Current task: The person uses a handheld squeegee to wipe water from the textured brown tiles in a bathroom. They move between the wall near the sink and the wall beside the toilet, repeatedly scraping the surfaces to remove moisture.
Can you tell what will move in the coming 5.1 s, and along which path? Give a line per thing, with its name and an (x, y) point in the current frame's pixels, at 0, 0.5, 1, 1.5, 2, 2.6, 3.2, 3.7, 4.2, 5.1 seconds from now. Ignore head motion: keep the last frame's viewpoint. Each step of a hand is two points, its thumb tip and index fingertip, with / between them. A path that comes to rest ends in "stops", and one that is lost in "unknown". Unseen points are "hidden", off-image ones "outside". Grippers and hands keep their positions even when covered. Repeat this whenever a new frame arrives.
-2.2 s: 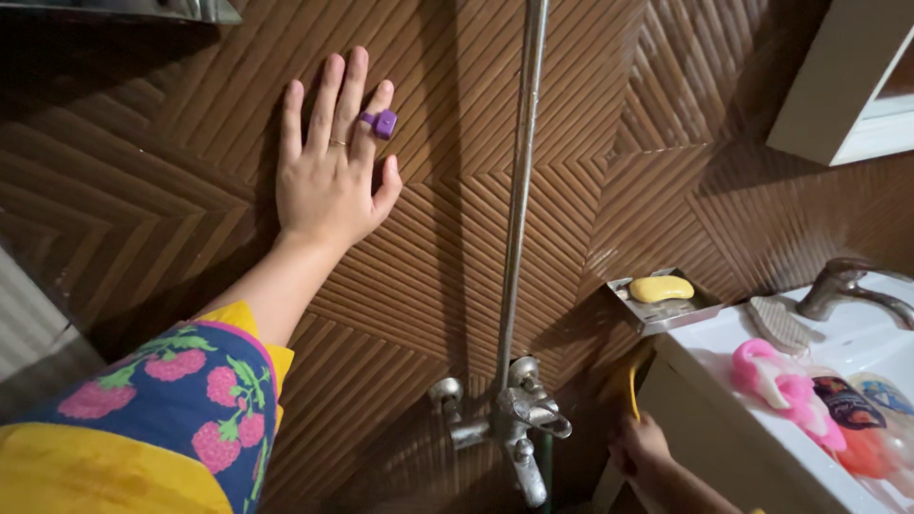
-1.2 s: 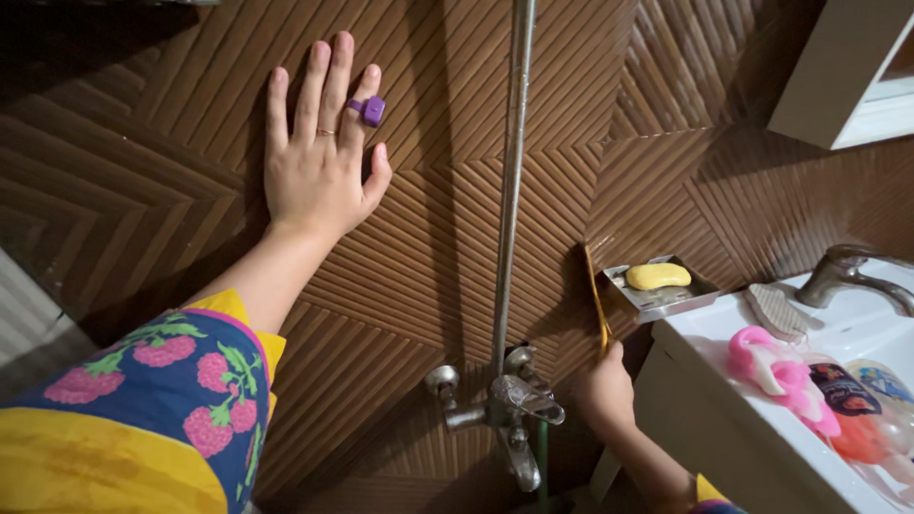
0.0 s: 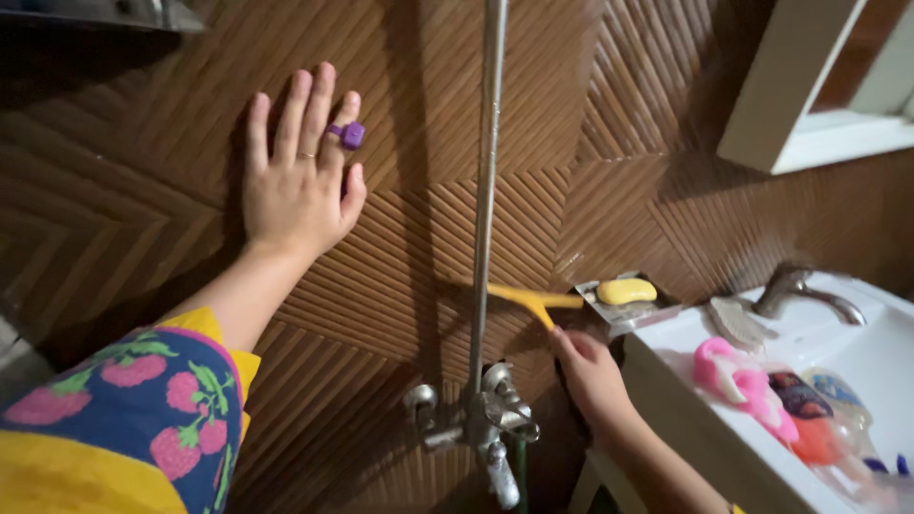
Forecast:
yellow handheld squeegee: (537, 306) (522, 355) (482, 290) (537, 326) (504, 296) (483, 270) (527, 275) (523, 290) (485, 227) (492, 217)
right hand: (551, 332)/(548, 344) (537, 386)/(542, 389) (518, 328)/(523, 327) (564, 365)/(572, 367) (532, 338)/(541, 337) (519, 309)/(538, 318) (555, 325)/(570, 340) (542, 331)/(547, 333) (520, 269)/(540, 286) (517, 260)/(538, 283)

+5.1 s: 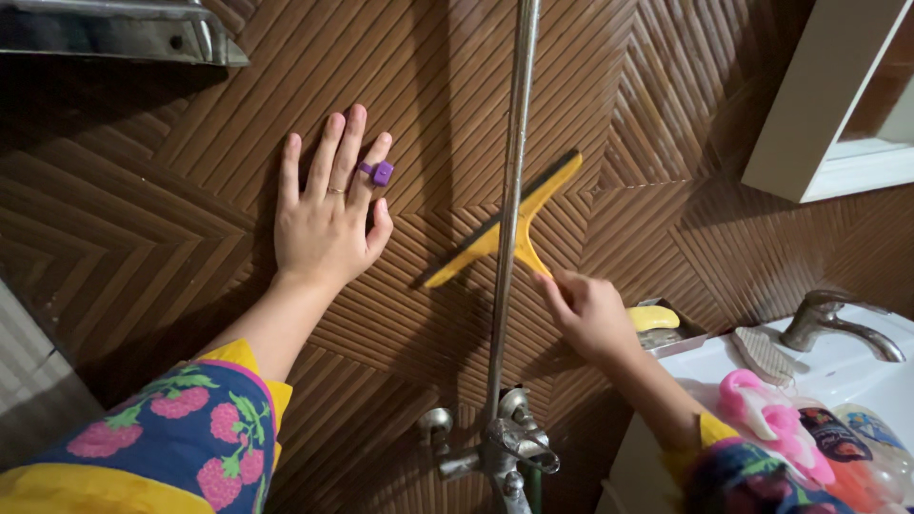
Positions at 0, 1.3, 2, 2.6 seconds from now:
yellow handheld squeegee: (517, 237) (618, 285) (351, 344) (430, 390)
left hand: (379, 198)/(382, 129) (375, 198)/(378, 126) outside/(30, 497) unknown
right hand: (541, 280)/(561, 304) (603, 359)/(626, 354) (407, 430)/(436, 404) (448, 445)/(456, 442)

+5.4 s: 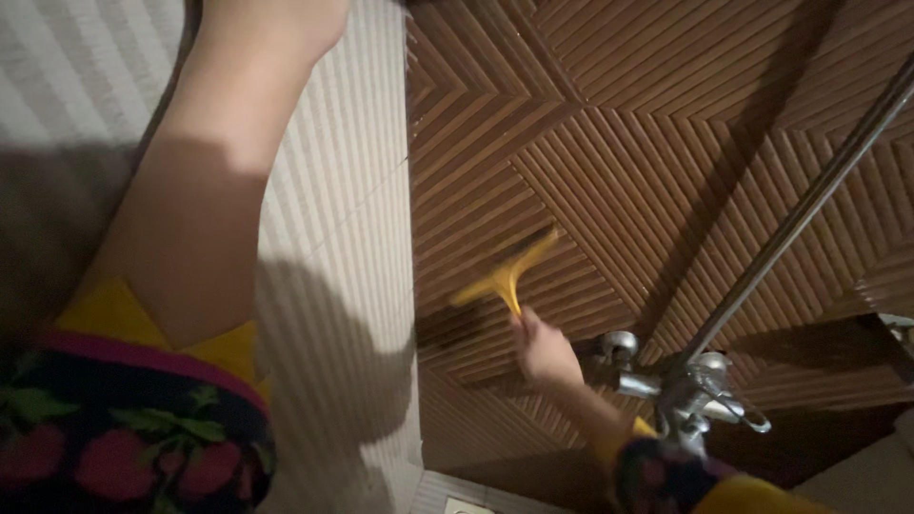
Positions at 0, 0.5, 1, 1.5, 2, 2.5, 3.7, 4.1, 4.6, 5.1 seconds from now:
yellow handheld squeegee: (506, 281) (513, 200) (540, 271) (559, 252) (554, 260) (565, 276) (500, 205) (531, 144) (573, 310) (827, 426)
right hand: (517, 320)/(524, 326) (521, 250)/(523, 270) (545, 310)/(549, 328) (571, 293)/(566, 319) (559, 295)/(563, 313) (572, 314)/(578, 324) (526, 250)/(524, 261) (542, 182)/(555, 175) (588, 347)/(581, 367) (862, 509)/(803, 504)

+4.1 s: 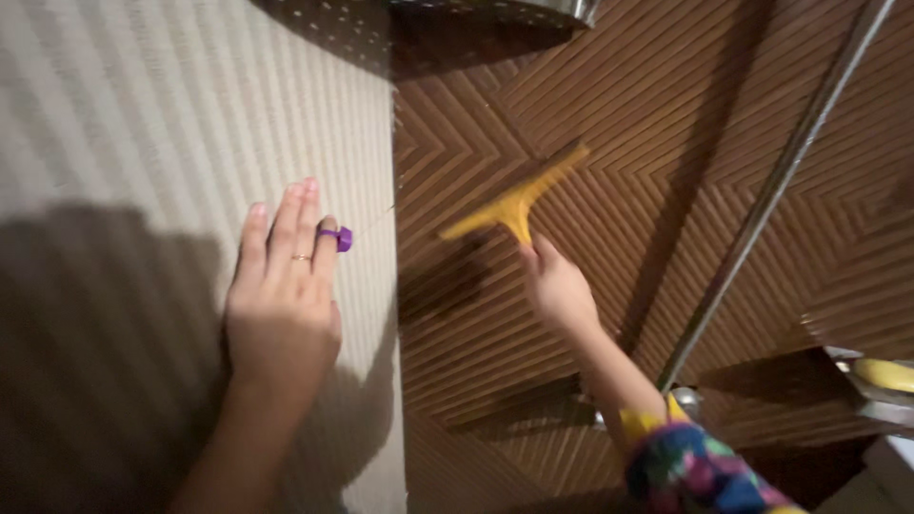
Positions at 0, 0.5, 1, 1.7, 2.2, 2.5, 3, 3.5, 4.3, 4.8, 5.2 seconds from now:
yellow handheld squeegee: (514, 211) (562, 364) (806, 469) hidden hidden hidden hidden outside outside outside hidden
left hand: (316, 266)/(317, 218) (363, 294)/(323, 240) (662, 367)/(639, 381) unknown
right hand: (525, 244)/(537, 238) (579, 401)/(575, 423) outside unknown

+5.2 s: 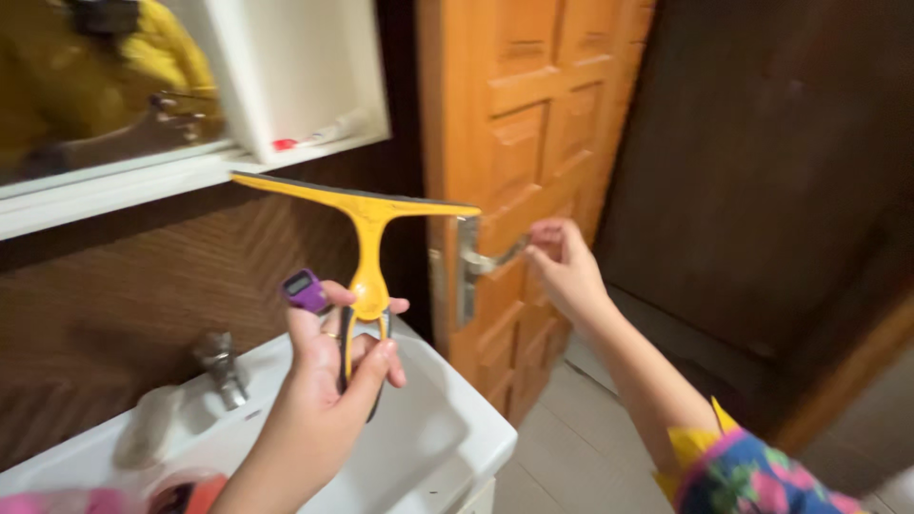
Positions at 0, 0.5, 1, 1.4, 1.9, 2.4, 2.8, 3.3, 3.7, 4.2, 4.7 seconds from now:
yellow handheld squeegee: (370, 231) (755, 374) outside outside outside outside hidden hidden hidden hidden hidden
paneled wooden door: (531, 186) (507, 247) (507, 247) (507, 247) hidden hidden hidden hidden hidden hidden hidden
left hand: (387, 351)/(355, 304) (720, 508)/(689, 392) outside outside outside outside outside outside outside outside outside
right hand: (523, 246)/(531, 224) (684, 431)/(687, 418) outside outside outside outside unknown

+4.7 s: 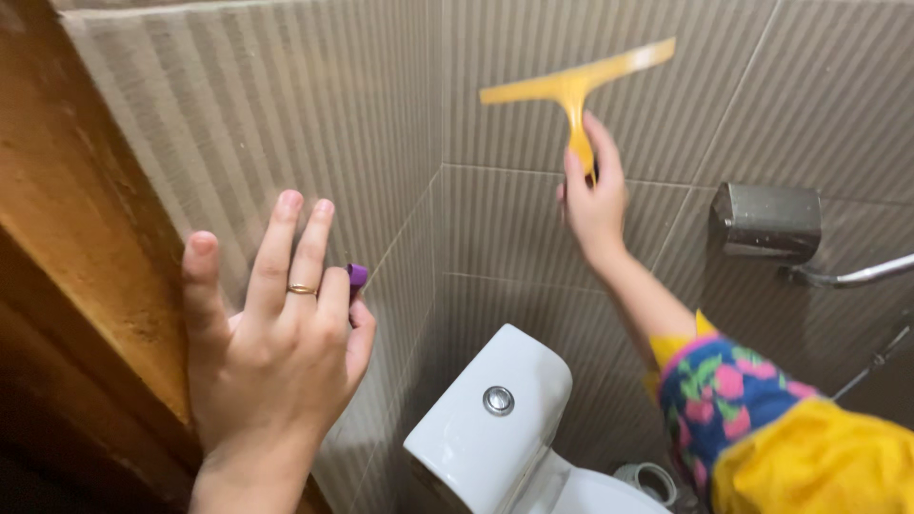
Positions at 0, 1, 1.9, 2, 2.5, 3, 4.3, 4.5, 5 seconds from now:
yellow handheld squeegee: (573, 96) (605, 248) (581, 282) (568, 236) (525, 170) (544, 271) (481, 309) (494, 195) (477, 324)
left hand: (344, 278)/(314, 296) (299, 302)/(269, 285) (345, 307)/(320, 274) (345, 317)/(328, 314) (344, 348)/(349, 347) (367, 374)/(320, 297) (358, 407)/(352, 366) (372, 417)/(373, 371) (302, 395)/(280, 345)
right hand: (570, 155)/(584, 119) (613, 295)/(615, 275) (589, 318)/(591, 301) (581, 280)/(588, 250) (542, 217)/(540, 183) (565, 291)/(553, 278) (527, 351)/(514, 314) (528, 253)/(523, 211) (527, 356)/(509, 331)

